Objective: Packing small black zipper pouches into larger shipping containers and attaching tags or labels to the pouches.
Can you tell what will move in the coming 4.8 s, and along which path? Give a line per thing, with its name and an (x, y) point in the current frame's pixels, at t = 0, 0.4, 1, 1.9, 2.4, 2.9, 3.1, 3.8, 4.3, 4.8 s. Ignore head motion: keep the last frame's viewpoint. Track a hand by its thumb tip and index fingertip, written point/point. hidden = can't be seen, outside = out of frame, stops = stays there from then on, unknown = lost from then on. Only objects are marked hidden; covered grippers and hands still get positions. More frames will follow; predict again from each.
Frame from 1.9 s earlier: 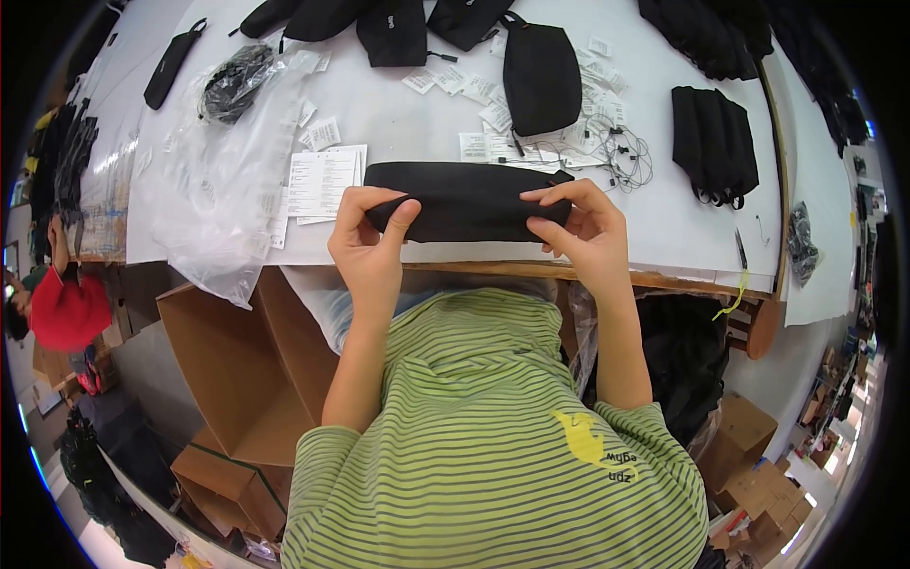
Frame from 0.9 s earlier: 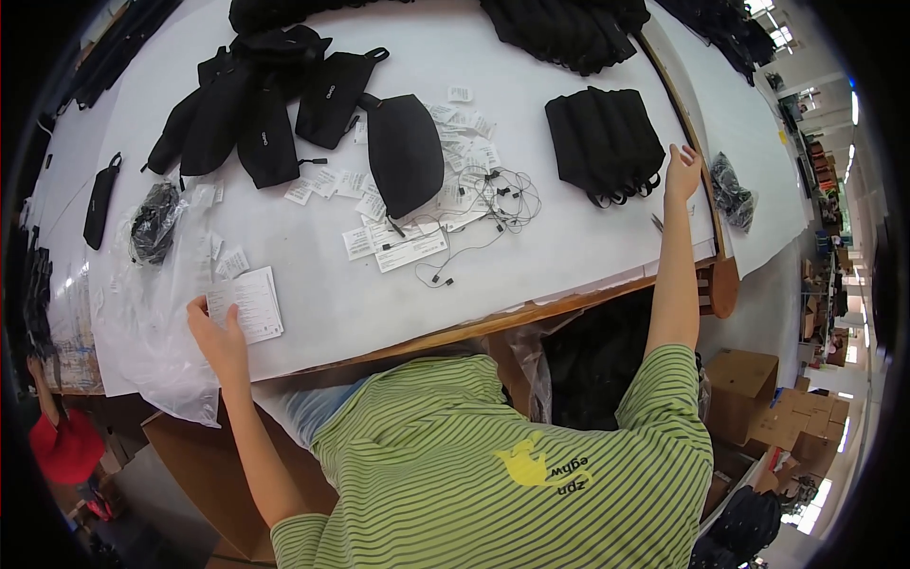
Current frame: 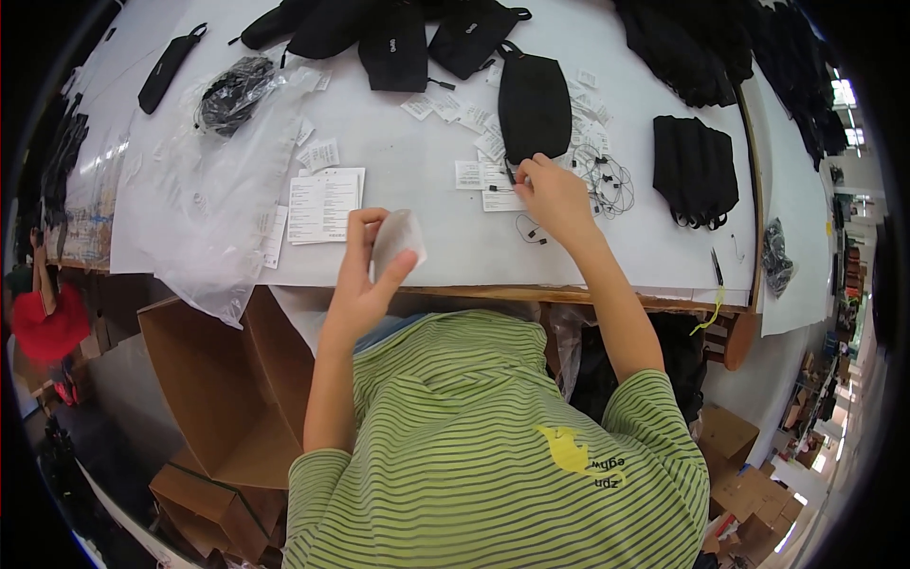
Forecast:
black zipper pouch: (535, 107) (535, 107) (535, 107) (535, 107) (535, 107) (535, 107) (523, 106) (421, 104) (438, 168) (436, 177)
black and white paper hang tags: (398, 245) (429, 268) (444, 261) (460, 276) (463, 270) (503, 268) (539, 310) (483, 209) (467, 293) (475, 243)
black tag string: (530, 228) (529, 221) (493, 250) (502, 253) (463, 242) (529, 254) (532, 264) (500, 196) (458, 236) (453, 238)
left hand: (408, 250)/(385, 218) (460, 292)/(426, 237) (460, 269)/(444, 244) (454, 274)/(458, 262) (447, 230)/(446, 230) (480, 69)/(511, 45) (477, 59)/(478, 44) (396, 108)/(401, 91) (435, 240)/(437, 227) (406, 232)/(402, 226)
right hand: (519, 185)/(528, 180) (522, 177)/(527, 176) (494, 252)/(497, 251) (481, 257)/(485, 247) (480, 259)/(483, 264) (511, 266)/(510, 269) (526, 276)/(525, 276) (490, 213)/(490, 208) (459, 246)/(459, 235) (489, 229)/(481, 222)

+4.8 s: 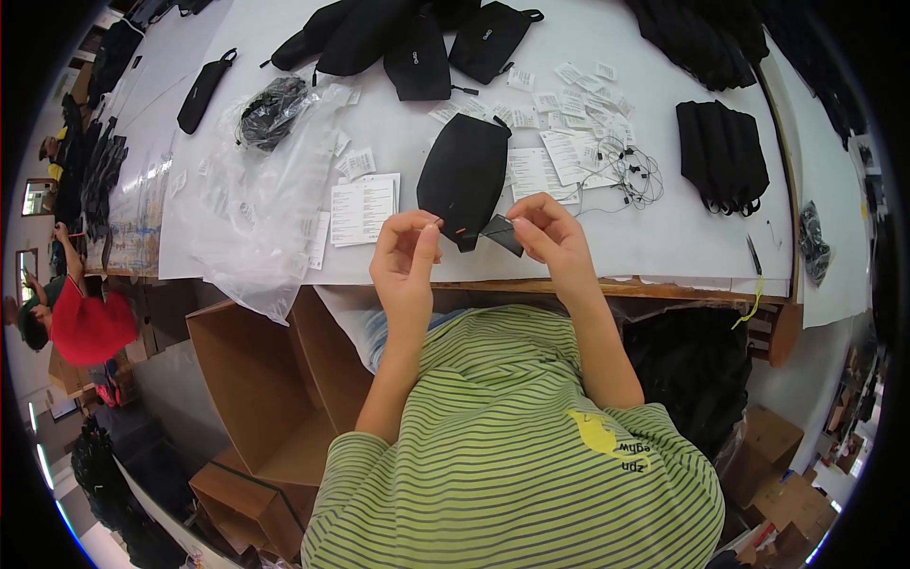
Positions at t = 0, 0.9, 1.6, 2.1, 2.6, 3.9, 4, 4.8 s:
black zipper pouch: (462, 176) (462, 176) (462, 176) (462, 176) (462, 176) (468, 215) (468, 215) (470, 198)
black and white paper hang tags: (502, 235) (497, 238) (501, 261) (501, 257) (498, 258) (542, 253) (542, 253) (541, 242)
black tag string: (481, 230) (488, 241) (484, 247) (484, 244) (481, 246) (562, 239) (562, 239) hidden
left hand: (438, 228)/(434, 222) (481, 250)/(477, 247) (480, 258)/(476, 259) (479, 257)/(474, 257) (476, 257)/(471, 259) (433, 218)/(443, 204) (433, 217)/(443, 204) (449, 210)/(454, 199)
right hand: (517, 223)/(509, 216) (499, 230)/(501, 236) (488, 243)/(500, 244) (491, 240)/(501, 245) (485, 240)/(495, 247) (572, 222)/(569, 232) (572, 223)/(569, 232) (548, 266)/(555, 223)

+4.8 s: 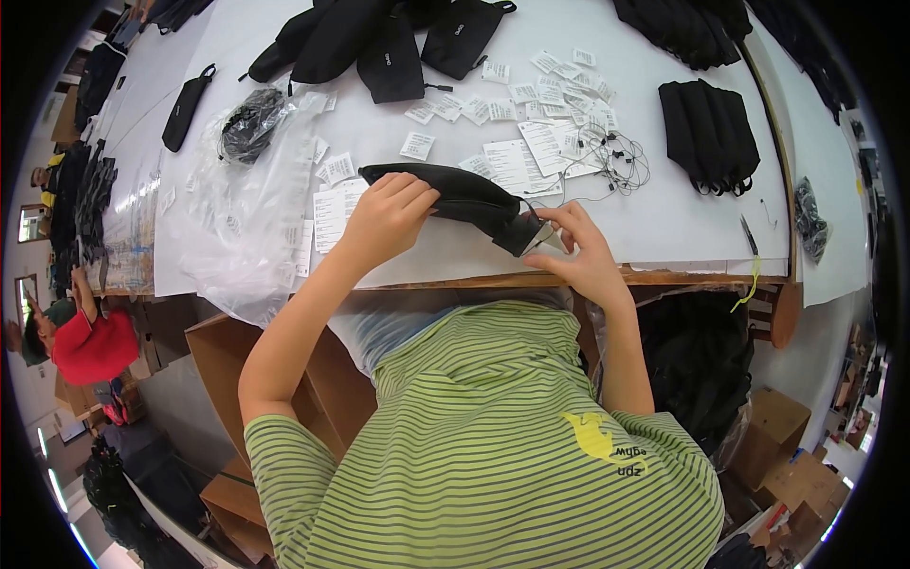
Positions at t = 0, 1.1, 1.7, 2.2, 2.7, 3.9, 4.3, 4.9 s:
black zipper pouch: (448, 195) (490, 304) (491, 272) (497, 309) (502, 218) (510, 218) (476, 189) (492, 249)
black and white paper hang tags: (525, 235) (580, 183) (489, 256) hidden hidden hidden hidden hidden
small white sachet: (476, 166) (476, 166) (476, 166) (476, 166) (444, 168) hidden hidden hidden
left hand: (429, 209)/(433, 197) (465, 328)/(463, 305) (479, 314)/(477, 297) (474, 269)/(477, 249) (453, 176)/(442, 163) (493, 226)/(489, 213) (475, 202)/(447, 175) (505, 252)/(497, 225)
right hand: (533, 259)/(537, 215) (598, 173)/(573, 182) (518, 261)/(528, 262) (526, 329)/(534, 312) (534, 254)/(531, 240) (534, 236)/(541, 200) (522, 231)/(527, 228) (527, 172)/(532, 161)

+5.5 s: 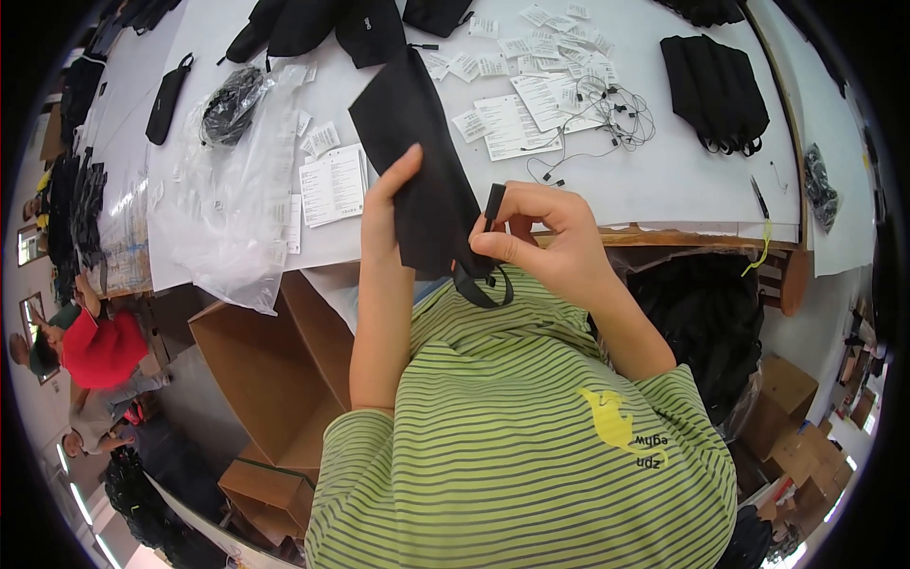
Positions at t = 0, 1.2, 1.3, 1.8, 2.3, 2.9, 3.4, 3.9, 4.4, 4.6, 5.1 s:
black zipper pouch: (421, 168) (505, 164) (543, 146) (751, 106) (764, 101) stops
black and white paper hang tags: hidden hidden (336, 177) (336, 177) (337, 178) (412, 185) (433, 206) (432, 202) (434, 201) stops
black tag string: hidden hidden hidden hidden (603, 123) (539, 170) (489, 177) (495, 178) (493, 184) stops
left hand: (412, 147)/(441, 154) (432, 169)/(425, 150) (410, 166)/(403, 145) (333, 203)/(289, 189) (334, 195)/(291, 175) (423, 183)/(395, 152) (450, 188)/(444, 190) (452, 191)/(442, 185) (454, 195)/(449, 174) (446, 196)/(452, 172) (445, 199)/(451, 175)
right hand: (478, 240)/(487, 232) (567, 171)/(572, 148) (617, 146)/(624, 128) (764, 120)/(759, 131) (612, 125)/(614, 116) (532, 152)/(533, 145) (470, 179)/(476, 175) (476, 182)/(481, 172) (477, 185)/(481, 178) stops

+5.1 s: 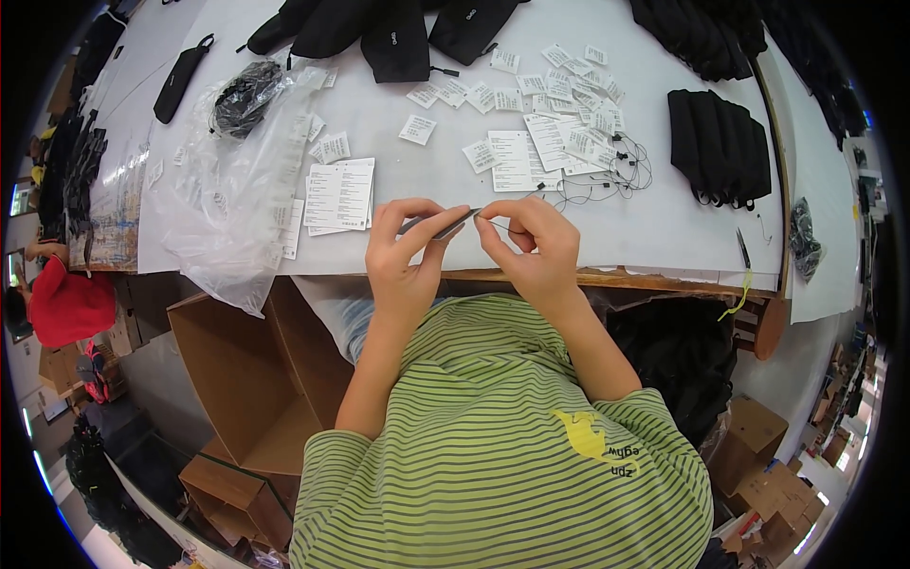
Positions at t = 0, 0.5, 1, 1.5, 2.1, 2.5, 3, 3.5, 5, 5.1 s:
black zipper pouch: (334, 26) (334, 26) (334, 26) (339, 4) (418, 145) (420, 142) (415, 143) (409, 152) (413, 166) (413, 166)
black and white paper hang tags: (445, 225) (456, 267) (501, 182) (594, 198) (587, 176) hidden hidden hidden (454, 217) (457, 221)
black tag string: (502, 226) (483, 236) (522, 197) (617, 181) (614, 151) hidden hidden hidden (454, 232) (456, 236)
left hand: (450, 228)/(460, 207) (457, 234)/(470, 237) (438, 101)/(426, 94) (343, 6)/(342, 10) (393, 121)/(379, 88) (408, 225)/(419, 216) (393, 202)/(387, 199) (395, 226)/(390, 224) (452, 245)/(443, 245) (452, 248)/(443, 250)
right hand: (485, 226)/(491, 218) (486, 240)/(492, 230) (513, 200)/(517, 204) (614, 185)/(618, 191) (605, 157)/(607, 157) (529, 163)/(531, 161) (426, 221)/(433, 219) (429, 234)/(431, 219) (460, 222)/(467, 223) (461, 225)/(468, 228)

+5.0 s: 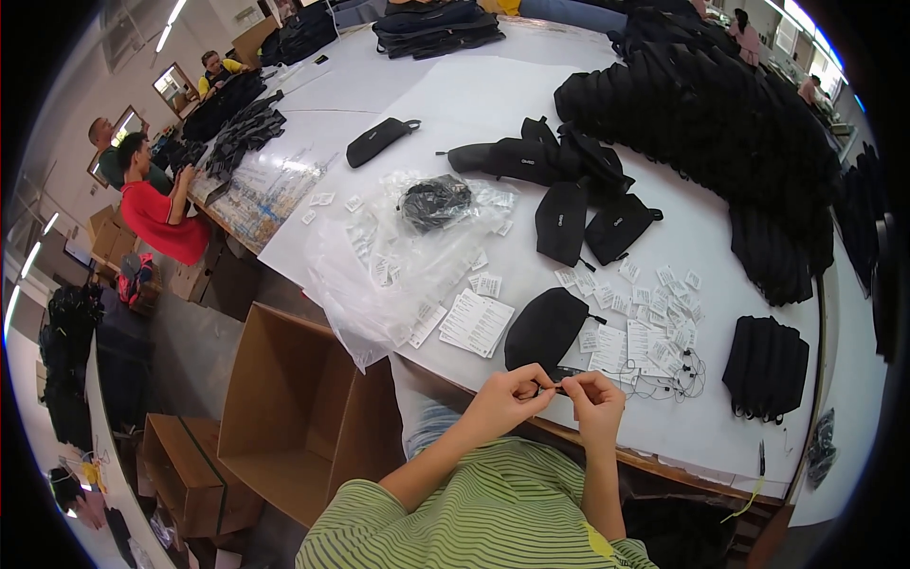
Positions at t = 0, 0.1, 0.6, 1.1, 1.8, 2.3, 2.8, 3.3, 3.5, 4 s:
black zipper pouch: (545, 330) (545, 330) (545, 330) (558, 350) (555, 345) (552, 338) (563, 302) (535, 339) (548, 408) (557, 388)
black and white paper hang tags: (566, 376) (566, 378) (571, 369) (610, 405) (610, 409) (594, 405) (647, 384) (696, 375) (669, 367) (621, 370)
black tag string: (555, 387) (555, 390) (560, 383) (616, 390) (615, 390) (622, 369) (629, 347) (631, 371) (629, 410) hidden
left hand: (550, 395)/(543, 393) (549, 397)/(542, 396) (556, 385)/(551, 385) (561, 333)/(586, 340) (538, 341)/(543, 330) (537, 335)/(541, 326) (535, 311)/(540, 296) (506, 354)/(514, 335) (520, 416)/(530, 397) (532, 408)/(542, 394)
right hand: (562, 382)/(565, 385) (562, 384)/(565, 388) (566, 376)/(569, 381) (626, 380)/(620, 392) (618, 397)/(619, 395) (567, 405)/(602, 365) (619, 383)/(637, 353) (689, 382)/(686, 378) (683, 363)/(664, 370) (631, 374)/(627, 383)

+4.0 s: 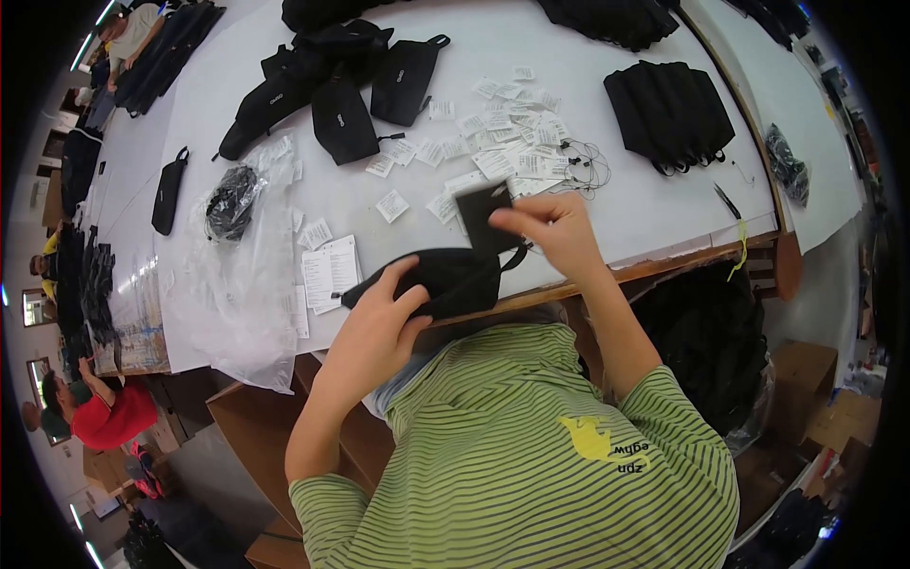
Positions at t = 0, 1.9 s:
black zipper pouch: (434, 283) (451, 274)
left hand: (424, 321)/(421, 301) (466, 287)/(448, 255)
right hand: (500, 215)/(507, 225) (498, 200)/(490, 173)

